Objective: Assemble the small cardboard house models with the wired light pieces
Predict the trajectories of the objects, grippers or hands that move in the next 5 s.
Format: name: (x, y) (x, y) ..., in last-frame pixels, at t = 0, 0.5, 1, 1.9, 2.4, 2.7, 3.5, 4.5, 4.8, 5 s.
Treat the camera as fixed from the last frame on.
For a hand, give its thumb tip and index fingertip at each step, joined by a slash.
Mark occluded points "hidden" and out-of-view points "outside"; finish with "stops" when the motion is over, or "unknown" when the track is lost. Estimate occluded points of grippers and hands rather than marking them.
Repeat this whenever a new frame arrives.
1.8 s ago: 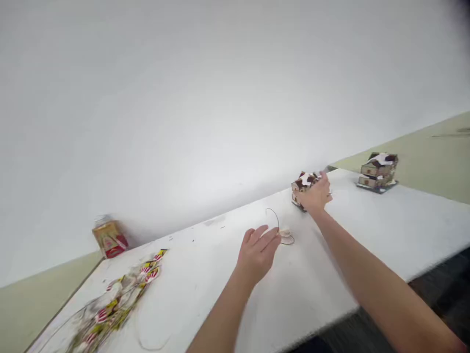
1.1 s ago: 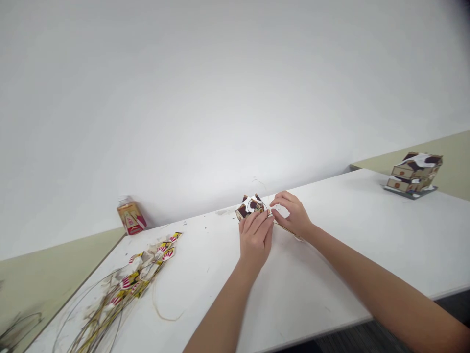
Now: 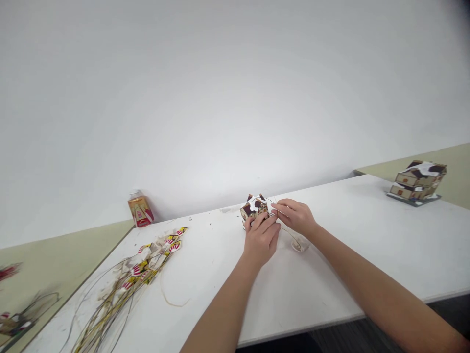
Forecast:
left hand: (277, 229)/(282, 226) (284, 233)/(290, 231) (269, 221)/(257, 204) (250, 207)/(238, 207) (250, 206)/(237, 206) (250, 206)/(237, 206) (256, 209)/(243, 205) stops
right hand: (277, 210)/(272, 208) (280, 209)/(270, 206) (281, 204)/(274, 198) (279, 209)/(271, 207) (276, 212)/(268, 212) (278, 213)/(268, 214) (271, 220)/(259, 221) (275, 225)/(262, 214) (276, 224)/(262, 214) (275, 221)/(263, 214)

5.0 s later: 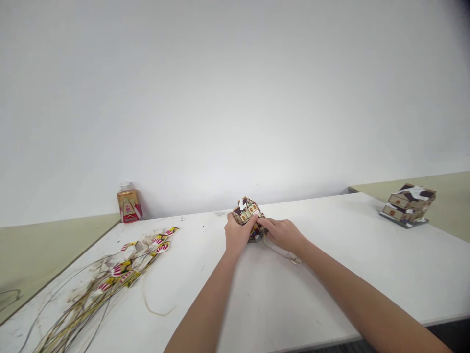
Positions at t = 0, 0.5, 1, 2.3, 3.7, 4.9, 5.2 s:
wired light piece with striped tag: (292, 257) (294, 256) (274, 249) (261, 225) (258, 220) (264, 224) (264, 223)
left hand: (255, 214)/(240, 212) (249, 211)/(237, 215) (248, 211)/(234, 214) (251, 213)/(236, 212) (248, 218)/(238, 214) (256, 224)/(242, 213) (256, 226)/(243, 213)
right hand: (272, 229)/(259, 221) (272, 224)/(265, 221) (288, 216)/(285, 220) (260, 226)/(259, 222) (266, 226)/(261, 223) (265, 226)/(268, 226) (265, 226)/(267, 227)

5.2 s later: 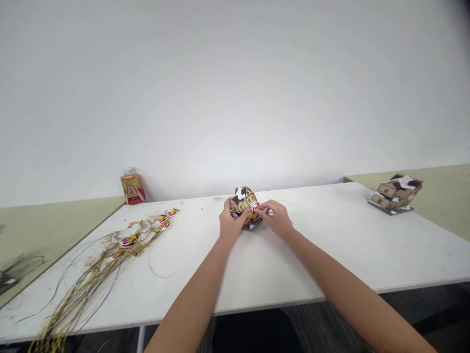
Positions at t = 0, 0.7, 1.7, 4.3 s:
right hand: (256, 209)/(259, 211) (256, 212)/(260, 217) (253, 215)/(256, 220) (258, 205)/(254, 202)

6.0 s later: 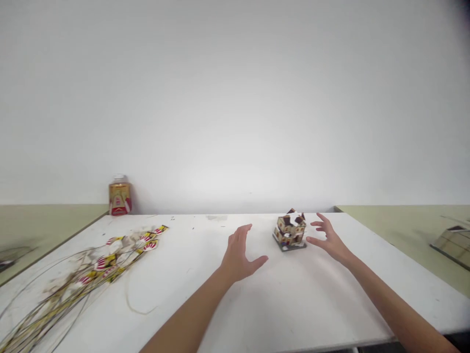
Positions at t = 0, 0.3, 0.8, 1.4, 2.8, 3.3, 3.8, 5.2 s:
small cardboard house model: (290, 230) (248, 236) (253, 242) (251, 248) (250, 246) (253, 247) (254, 244) (252, 242)
wired light piece with striped tag: hidden hidden hidden hidden (156, 248) (170, 255) (251, 256) (271, 237)
left hand: (263, 257)/(252, 227) (258, 248)/(235, 219) (264, 254)/(245, 222) (267, 265)/(245, 224) (265, 264)/(245, 224) (268, 264)/(246, 224) (263, 259)/(246, 218) unknown
right hand: (307, 236)/(316, 214) (297, 235)/(295, 220) (176, 250)/(174, 238) (117, 270)/(117, 267) (142, 224)/(141, 223) (159, 215)/(159, 211) (250, 214)/(250, 211) (284, 214)/(281, 215)

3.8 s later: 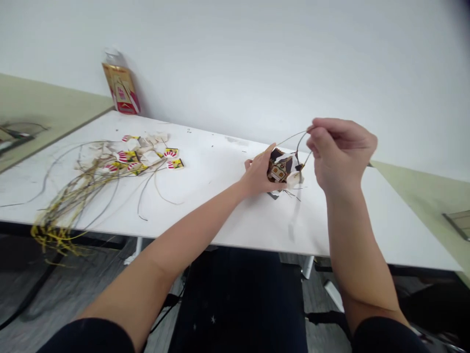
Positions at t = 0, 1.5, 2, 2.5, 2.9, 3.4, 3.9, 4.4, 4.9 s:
small cardboard house model: (283, 171) (280, 169) (280, 169) (280, 169) (280, 169) (280, 167) (274, 159) (272, 154) (271, 154)
wired light piece with striped tag: (295, 177) (299, 169) (300, 168) (299, 168) (300, 169) (308, 175) (305, 178) (299, 178) (299, 180)
right hand: (315, 125)/(313, 124) (329, 147)/(319, 149) (327, 147)/(319, 150) (324, 147)/(316, 149) (321, 150)/(315, 152) (338, 152)/(331, 155) (327, 151)/(323, 159) (318, 152)/(314, 155) (325, 150)/(320, 153)

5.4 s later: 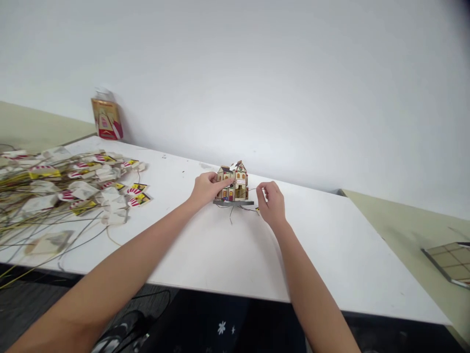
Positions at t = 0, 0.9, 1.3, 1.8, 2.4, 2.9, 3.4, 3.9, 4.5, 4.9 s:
wired light piece with striped tag: (258, 210) (237, 204) (238, 205) (241, 205) (244, 208) (248, 203) (242, 206) (250, 202) (244, 207) (237, 193)
right hand: (261, 188)/(258, 190) (246, 200)/(240, 201) (246, 205)/(240, 200) (241, 202)/(241, 200) (242, 205)/(241, 205) (243, 205)/(245, 211) (238, 208)/(242, 214) (252, 192)/(259, 200) (244, 217)/(254, 216) (247, 253)/(247, 242)

